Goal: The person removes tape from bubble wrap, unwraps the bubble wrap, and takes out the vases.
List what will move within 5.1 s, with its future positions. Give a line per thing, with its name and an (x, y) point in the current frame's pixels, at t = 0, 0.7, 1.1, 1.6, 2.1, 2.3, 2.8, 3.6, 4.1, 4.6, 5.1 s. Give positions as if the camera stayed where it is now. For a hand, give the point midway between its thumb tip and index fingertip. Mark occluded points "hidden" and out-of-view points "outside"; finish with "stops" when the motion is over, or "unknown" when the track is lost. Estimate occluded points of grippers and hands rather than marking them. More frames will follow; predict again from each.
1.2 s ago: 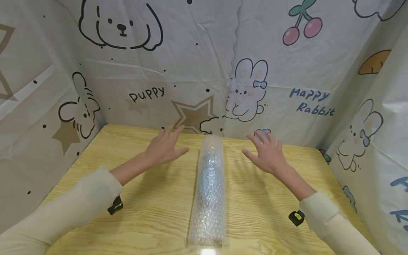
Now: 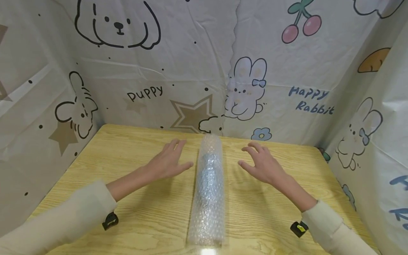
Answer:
left hand: (186, 151) (190, 157) (191, 161) (193, 166) (196, 169) (198, 171) (204, 174) (207, 178) stops
right hand: (235, 155) (232, 160) (228, 164) (226, 167) (224, 171) (223, 172) (221, 175) (218, 181) (216, 185) (212, 189) (208, 193)

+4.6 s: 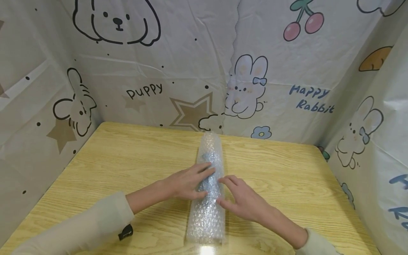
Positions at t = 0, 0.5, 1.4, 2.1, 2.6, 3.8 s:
right hand: (212, 188) (208, 192) (207, 193) (208, 198) stops

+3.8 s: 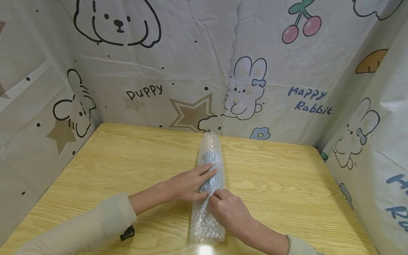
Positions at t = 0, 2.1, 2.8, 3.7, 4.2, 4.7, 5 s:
right hand: (209, 199) (206, 196) (209, 196) (211, 196) (211, 195) (215, 189) (218, 190)

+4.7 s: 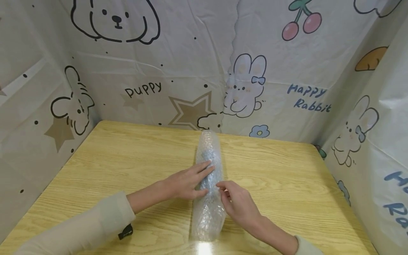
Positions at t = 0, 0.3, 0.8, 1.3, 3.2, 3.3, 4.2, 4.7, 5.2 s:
right hand: (214, 187) (217, 187) (221, 189) (224, 190) (229, 189) unknown

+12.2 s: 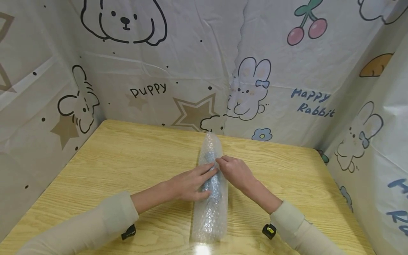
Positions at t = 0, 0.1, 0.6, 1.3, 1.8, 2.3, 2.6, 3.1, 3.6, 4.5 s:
clear bubble wrap sheet: (210, 187) (210, 187) (210, 187) (211, 187) (211, 187) (211, 187) (211, 187) (216, 187) (219, 188) (222, 190)
right hand: (214, 161) (214, 160) (214, 160) (215, 158) (215, 158) (218, 157) (222, 157) (227, 159) (233, 164) (238, 170)

